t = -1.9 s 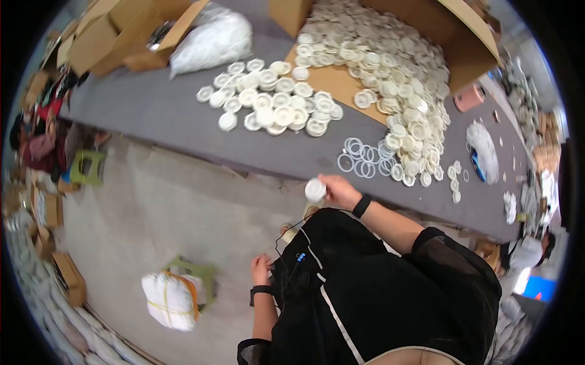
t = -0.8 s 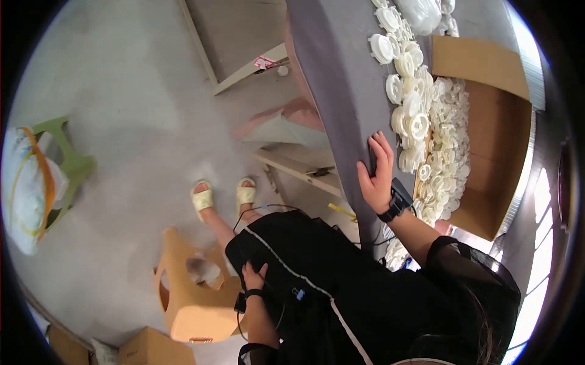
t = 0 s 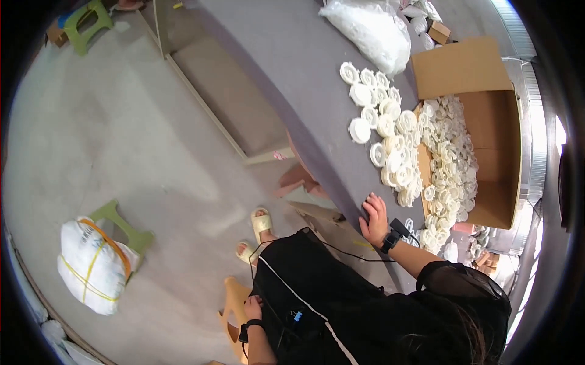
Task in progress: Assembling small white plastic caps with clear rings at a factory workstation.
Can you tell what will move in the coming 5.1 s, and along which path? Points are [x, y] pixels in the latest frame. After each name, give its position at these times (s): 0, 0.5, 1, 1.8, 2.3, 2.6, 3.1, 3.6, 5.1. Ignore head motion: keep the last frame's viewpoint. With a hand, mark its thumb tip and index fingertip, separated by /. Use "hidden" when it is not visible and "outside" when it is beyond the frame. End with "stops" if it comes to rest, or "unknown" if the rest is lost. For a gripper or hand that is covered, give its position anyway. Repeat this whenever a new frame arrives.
white plastic cap: [292, 126] [292, 126] [292, 126] [292, 126] [292, 126] [279, 123] [235, 127] [155, 208] [405, 255]
left hand: [255, 296]/[259, 296] [214, 276]/[216, 276] [197, 267]/[182, 259] unknown
right hand: [365, 218]/[366, 203] [255, 209]/[250, 208] [237, 136]/[241, 131] [295, 132]/[302, 127] [291, 132]/[300, 131] [275, 126]/[285, 122] [234, 132]/[241, 123] [153, 219]/[157, 208] [406, 244]/[397, 247]

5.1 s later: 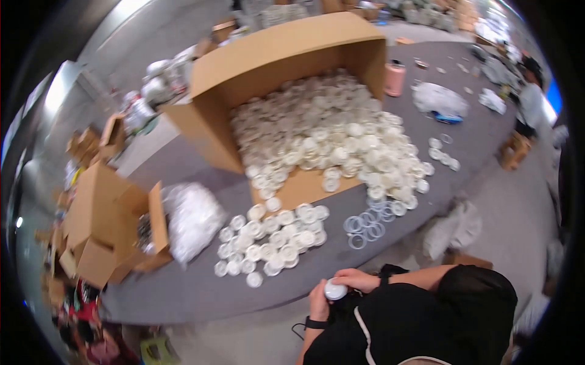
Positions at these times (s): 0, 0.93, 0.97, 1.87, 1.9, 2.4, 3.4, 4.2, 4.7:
white plastic cap: hidden hidden hidden [367, 221] [368, 220] [356, 214] [346, 237] hidden hidden
white plastic cap: hidden [362, 190] [362, 190] [362, 190] [362, 190] [362, 190] [362, 190] [362, 190] [343, 202]
clear ring: hidden hidden hidden [351, 226] [352, 227] [353, 214] [346, 237] hidden hidden
left hand: [321, 280]/[330, 286] [327, 220]/[323, 209] [329, 220]/[325, 209] [349, 225]/[345, 220] [348, 226]/[344, 222] [344, 217]/[344, 218] [341, 222]/[344, 222] [351, 212]/[350, 199] [340, 200]/[340, 206]
right hand: [333, 279]/[334, 285] [373, 216]/[369, 215] [372, 216]/[368, 216] [371, 223]/[370, 225] [372, 222]/[371, 225] [362, 218]/[361, 218] [352, 221]/[348, 233] [351, 227]/[345, 233] [364, 219]/[359, 223]

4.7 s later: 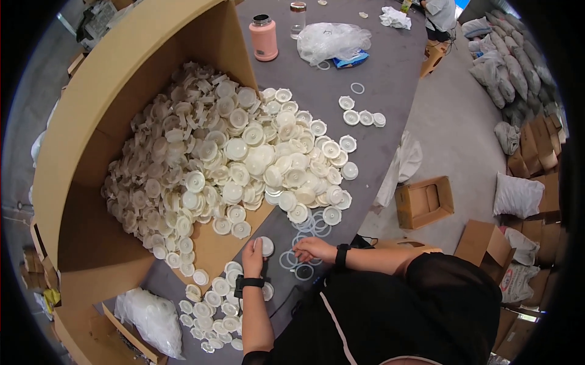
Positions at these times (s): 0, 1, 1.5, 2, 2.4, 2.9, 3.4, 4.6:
white plastic cap: [265, 246] [259, 265] [259, 265] [259, 265] [259, 265] [259, 265] [259, 265] hidden
white plastic cap: [236, 214] [236, 215] [280, 240] [306, 246] [295, 254] [292, 256] [302, 280] hidden
clear ring: hidden hidden hidden [284, 253] [292, 253] [289, 256] [300, 278] hidden
left hand: [260, 240]/[264, 242] [249, 230]/[243, 225] [272, 244]/[275, 243] [280, 258]/[277, 255] [284, 262]/[283, 262] [278, 264]/[279, 264] [285, 265]/[289, 264] [277, 231]/[261, 219]
right hand: [298, 245]/[294, 250] [281, 240]/[277, 244] [283, 237]/[281, 240] [310, 238]/[307, 243] [304, 247]/[299, 249] [300, 257]/[297, 258] [301, 260]/[302, 271] [309, 228]/[305, 232]

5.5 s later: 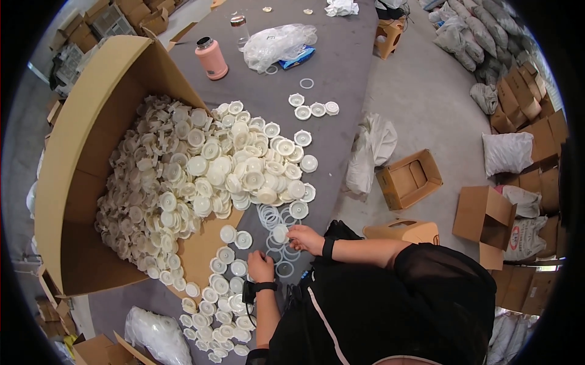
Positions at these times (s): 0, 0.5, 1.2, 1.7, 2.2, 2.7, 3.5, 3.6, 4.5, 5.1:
white plastic cap: [281, 234] [274, 245] [268, 251] [268, 250] [270, 258] [281, 275] hidden hidden hidden hidden
clear ring: [273, 256] [262, 252] [266, 253] [267, 252] [270, 259] [281, 275] hidden hidden hidden hidden
left hand: [266, 257]/[262, 256] [257, 263]/[256, 262] [269, 266]/[267, 262] [262, 265]/[259, 262] [259, 263]/[264, 261] [265, 260]/[270, 262] [249, 202]/[237, 193] [249, 204]/[238, 195] [284, 242]/[272, 236] [265, 255]/[262, 256]
right hand: [287, 234]/[286, 234] [279, 246]/[280, 245] [275, 250]/[276, 250] [276, 254]/[276, 252] [280, 251]/[277, 257] [277, 260]/[280, 271] [288, 230]/[287, 237] [290, 227]/[287, 234] [285, 233]/[282, 231] [285, 243]/[283, 240]

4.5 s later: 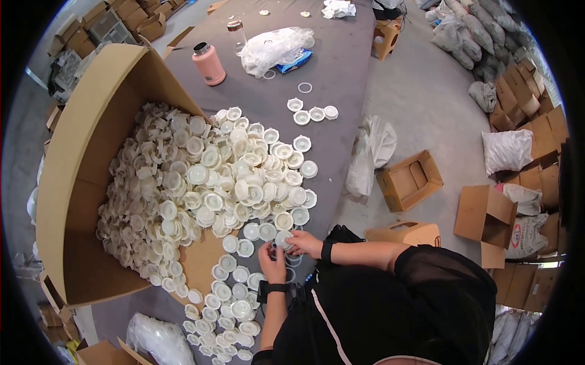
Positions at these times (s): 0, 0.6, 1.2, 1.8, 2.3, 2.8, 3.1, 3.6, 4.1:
white plastic cap: [284, 239] [281, 249] [273, 258] [275, 265] [285, 279] [243, 273] hidden hidden hidden
white plastic cap: [267, 232] [267, 232] [267, 232] [267, 232] [267, 232] [267, 232] [262, 229] [281, 234] [285, 240]
clear ring: hidden [269, 256] [271, 259] [275, 266] [285, 279] hidden hidden hidden hidden
left hand: [284, 249]/[272, 243] [266, 263]/[263, 263] [278, 270]/[275, 268] [263, 269]/[267, 265] [269, 269]/[273, 270] [249, 268]/[243, 268] [268, 241]/[263, 236] [273, 247]/[267, 246] [264, 255]/[261, 253]
right hand: [285, 240]/[282, 237] [285, 250]/[283, 247] [278, 258]/[278, 256] [283, 258]/[280, 265] [281, 264]/[285, 275] [288, 261]/[288, 265] [290, 246]/[288, 251] [288, 234]/[287, 234] [290, 243]/[290, 241]

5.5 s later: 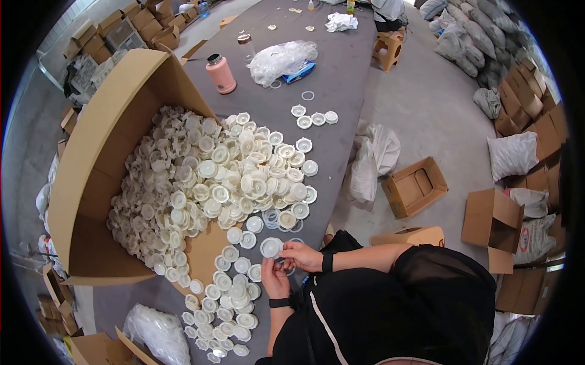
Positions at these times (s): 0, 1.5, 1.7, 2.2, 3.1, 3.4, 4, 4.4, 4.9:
white plastic cap: [255, 224] [255, 224] [256, 224] [285, 234] [275, 245] [272, 247] [275, 258] [282, 267] hidden
clear ring: hidden hidden hidden hidden [270, 246] [270, 247] [275, 259] [282, 267] hidden
left hand: [270, 259]/[270, 253] [252, 250]/[245, 249] [265, 232]/[252, 222] [284, 250]/[273, 244] [267, 257]/[267, 257] [265, 257]/[265, 258] [263, 257]/[268, 255] [269, 258]/[271, 259] [241, 280]/[236, 281]
right hand: [280, 253]/[280, 253] [283, 250]/[284, 257] [285, 242]/[285, 249] [286, 237]/[286, 239] [282, 245]/[280, 245] [278, 251]/[276, 249] [282, 247]/[280, 256] [280, 251]/[283, 263] [294, 249]/[294, 249]

